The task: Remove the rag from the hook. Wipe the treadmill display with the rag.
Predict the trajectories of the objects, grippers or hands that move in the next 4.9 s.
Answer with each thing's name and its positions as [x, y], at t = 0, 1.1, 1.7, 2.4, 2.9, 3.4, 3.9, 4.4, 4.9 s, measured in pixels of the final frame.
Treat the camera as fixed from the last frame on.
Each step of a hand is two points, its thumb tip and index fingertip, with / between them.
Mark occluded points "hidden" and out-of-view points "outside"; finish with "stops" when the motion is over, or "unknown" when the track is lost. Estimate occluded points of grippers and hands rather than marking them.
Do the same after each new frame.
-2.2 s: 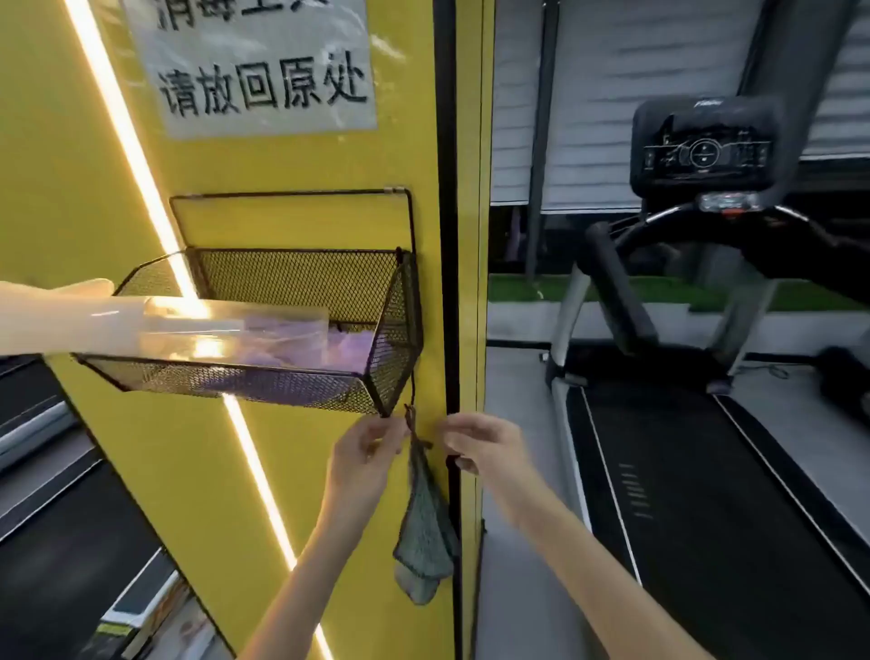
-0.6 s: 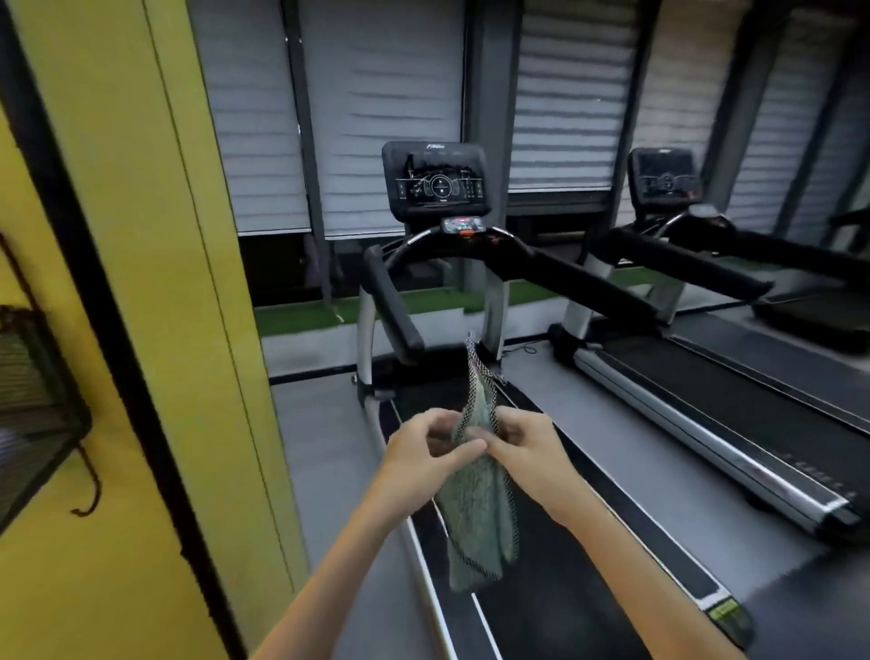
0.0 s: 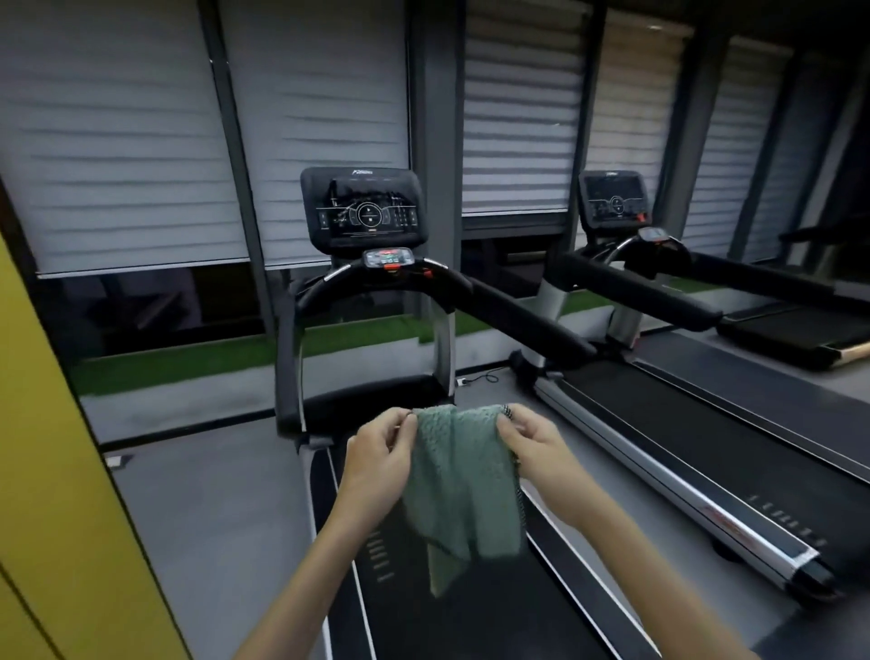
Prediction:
green cleaning rag: [462, 483] [470, 227] [435, 225] [395, 213] [403, 204] [410, 202] [408, 204] [406, 201] [404, 193]
left hand: [415, 417]/[421, 441] [457, 229]/[462, 244] [422, 212]/[418, 205] [373, 206]/[374, 211] [400, 190]/[405, 199] [404, 192]/[409, 189] [408, 203]/[407, 195] [402, 196]/[398, 197] [401, 192]/[407, 187]
right hand: [494, 419]/[479, 433] [479, 185]/[469, 189] [454, 221]/[454, 220] [411, 205]/[418, 207] [400, 192]/[396, 192] [412, 195]/[409, 189] [411, 204]/[408, 194] [407, 198]/[408, 194] [400, 199]/[402, 189]

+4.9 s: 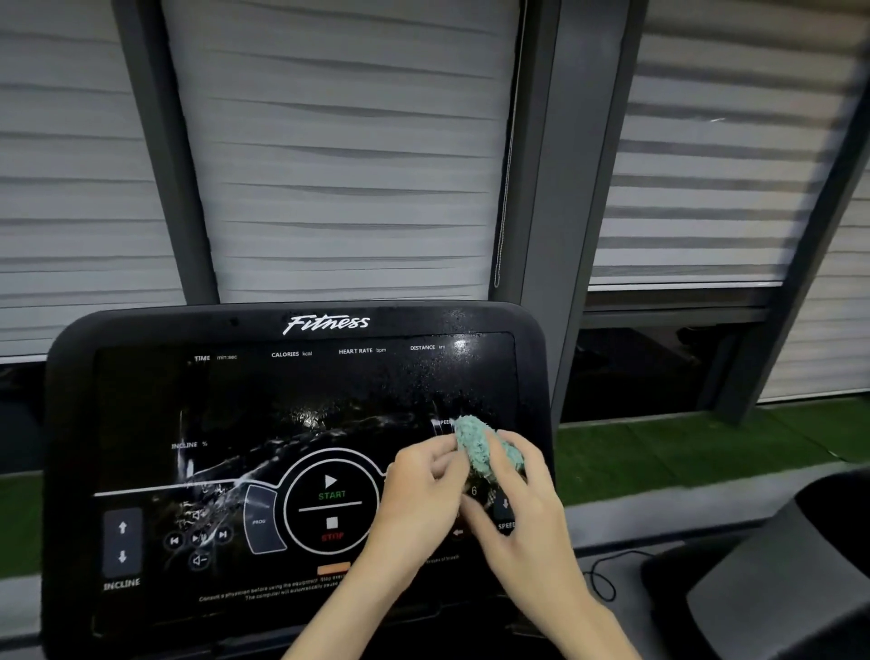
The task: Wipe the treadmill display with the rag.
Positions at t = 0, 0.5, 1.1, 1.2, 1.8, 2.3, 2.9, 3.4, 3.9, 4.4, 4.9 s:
green cleaning rag: [480, 449] [494, 417] [494, 324] [495, 332] [514, 499] [499, 403] [496, 369] [513, 550] [487, 323] [495, 564] [463, 319]
left hand: [469, 448]/[500, 436] [470, 428]/[484, 413] [378, 346]/[369, 301] stops
right hand: [459, 495]/[474, 427] [495, 418]/[495, 390] [526, 340]/[501, 311] [538, 346]/[502, 319] [564, 519]/[512, 488] [543, 424]/[504, 394] [557, 395]/[502, 356] [558, 555]/[505, 539] [532, 338]/[493, 314] [527, 568]/[490, 559] [505, 328]/[472, 309]

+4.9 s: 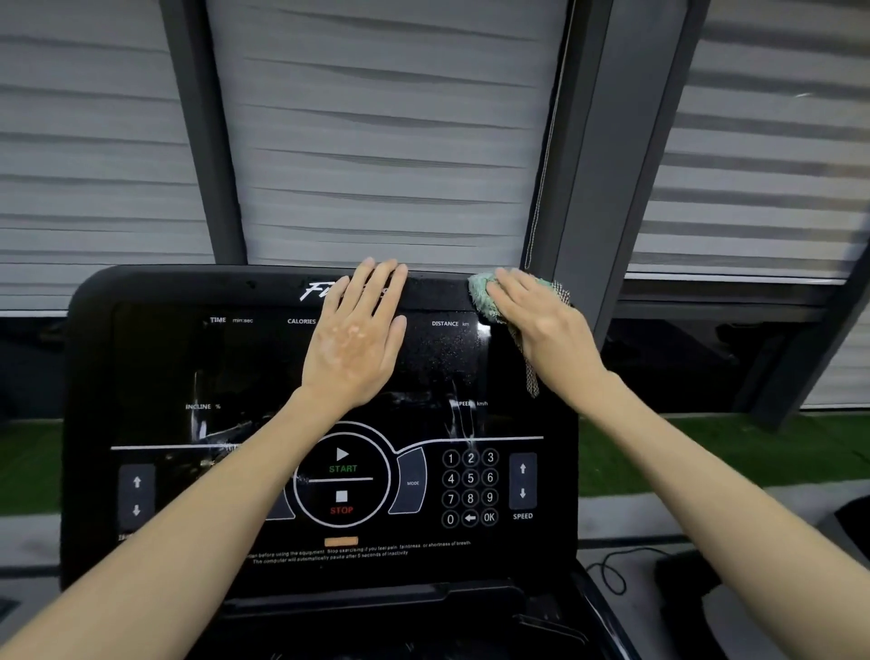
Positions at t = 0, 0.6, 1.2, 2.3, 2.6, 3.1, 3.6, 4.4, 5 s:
green cleaning rag: [491, 295] [482, 540] [454, 388] [428, 472] [430, 531] [408, 292] [387, 559] [336, 512] [326, 306]
left hand: [398, 315]/[393, 268] [399, 313]/[392, 267] [399, 314]/[392, 266] [399, 316]/[393, 269] [389, 321]/[388, 272] [268, 325]/[263, 272] stops
right hand: [537, 308]/[502, 285] [500, 540]/[475, 529] [505, 408]/[457, 377] [471, 472]/[423, 464] [443, 533]/[417, 526] [461, 310]/[418, 282] [401, 563]/[378, 555] [362, 513]/[336, 504] [370, 310]/[333, 295]

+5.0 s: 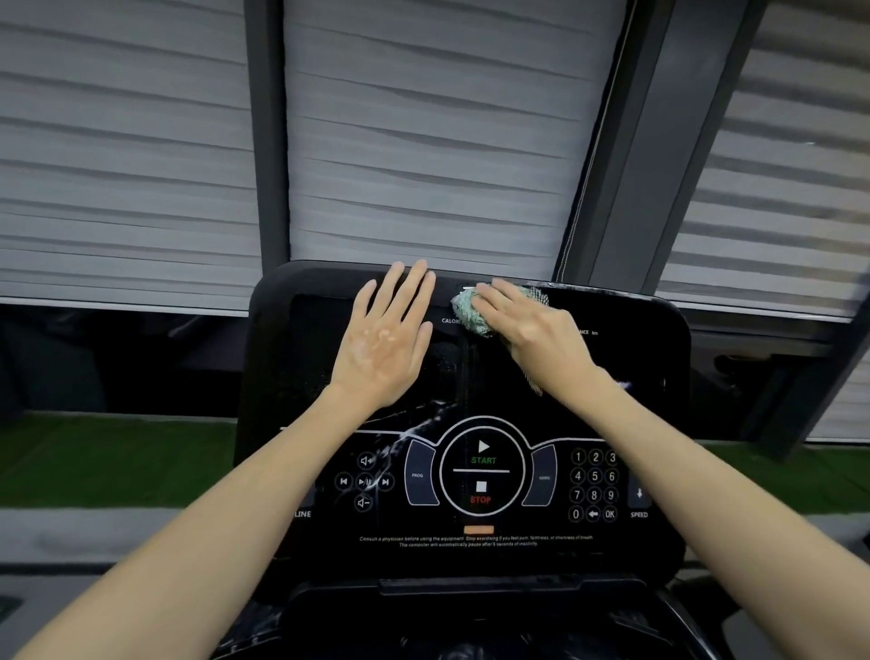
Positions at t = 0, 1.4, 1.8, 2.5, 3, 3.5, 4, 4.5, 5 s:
green cleaning rag: [476, 309] [395, 492] [399, 418] [352, 553] [378, 303] [340, 556] [379, 351] [351, 529] [405, 371]
left hand: [424, 322]/[420, 274] [329, 322]/[332, 275] [330, 323]/[332, 274] [329, 322]/[332, 275] [328, 323]/[332, 275] [327, 324]/[332, 275] [328, 324]/[331, 276] [337, 322]/[335, 280] [410, 385]/[416, 364]
right hand: [521, 315]/[481, 299] [423, 497]/[388, 485] [432, 423]/[395, 409] [374, 557]/[345, 559] [422, 318]/[381, 292] [368, 571]/[334, 568] [411, 366]/[379, 347] [395, 548]/[347, 530] [402, 390]/[406, 362]

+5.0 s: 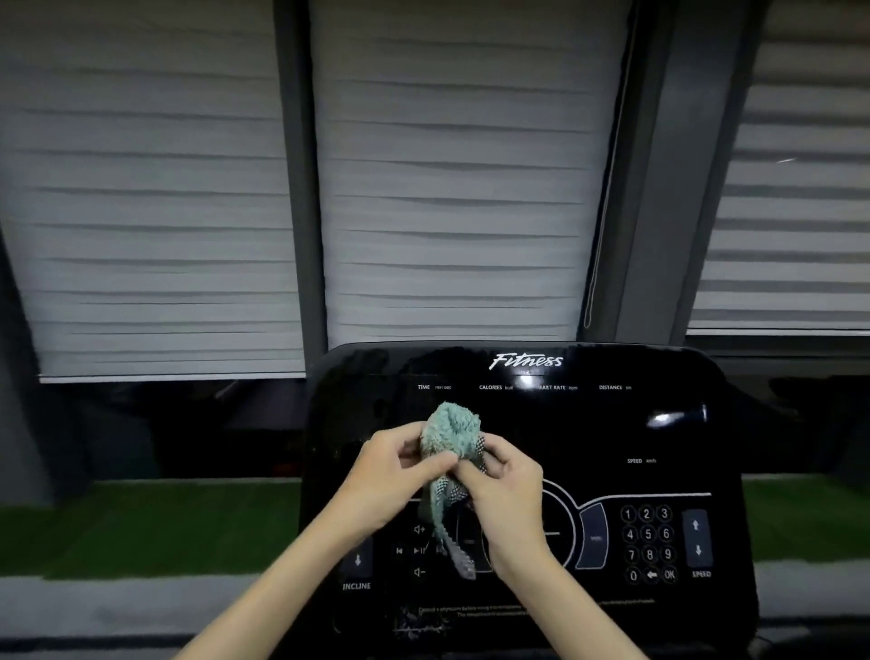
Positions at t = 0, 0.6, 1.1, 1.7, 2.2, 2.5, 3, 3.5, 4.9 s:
green cleaning rag: [450, 442] [430, 374] [439, 514] [434, 397] [435, 600] [424, 393] [397, 635] [393, 383] [345, 648]
left hand: [456, 456]/[460, 435] [405, 386]/[425, 344] [420, 520]/[443, 499] [406, 398]/[428, 383] [415, 580]/[434, 579] [394, 387]/[420, 378] [372, 619]/[400, 621] [355, 373]/[387, 361] [331, 641]/[349, 637]
right hand: [448, 461]/[451, 434] [495, 368]/[495, 333] [491, 375]/[493, 337] stops

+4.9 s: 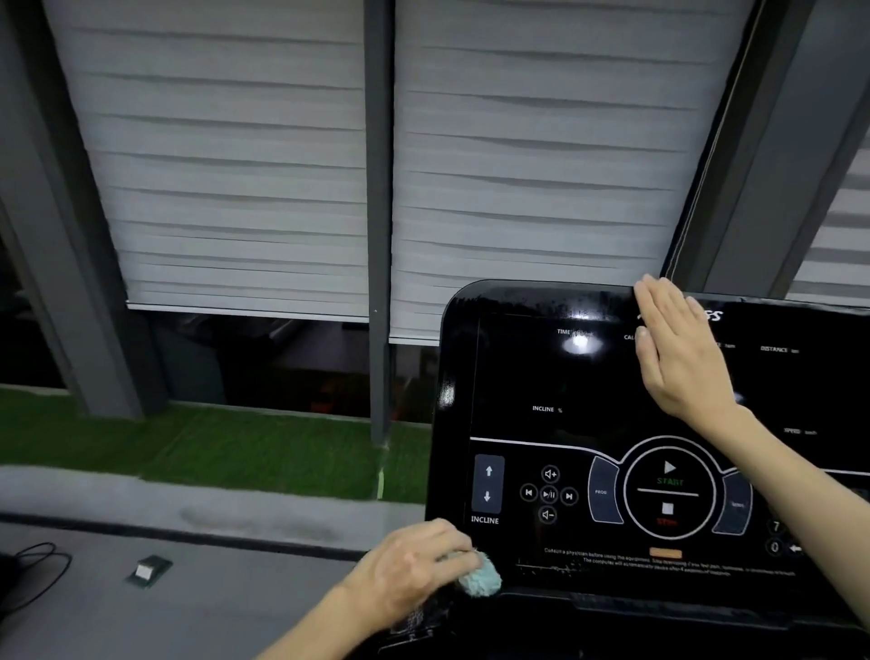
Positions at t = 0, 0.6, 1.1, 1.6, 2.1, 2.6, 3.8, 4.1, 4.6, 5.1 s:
green cleaning rag: [474, 574] [492, 380] [489, 483] [497, 408] [495, 511] [521, 484] [538, 551] [567, 412] [595, 373] [474, 282]
left hand: [459, 566]/[477, 564] [449, 366]/[485, 359] [464, 462]/[490, 464] [460, 386]/[495, 383] [474, 495]/[497, 495] [490, 467]/[519, 461] [501, 530]/[540, 529] [569, 412]/[564, 393] [585, 359]/[576, 356] [480, 368]/[468, 318]
right hand: [642, 327]/[641, 285] [642, 327]/[641, 285] [643, 327]/[642, 286] [640, 328]/[640, 285] [640, 327]/[641, 286] [642, 328]/[643, 286] [642, 330]/[645, 287] [647, 340]/[632, 322] [592, 379]/[578, 363] [474, 310]/[474, 276]

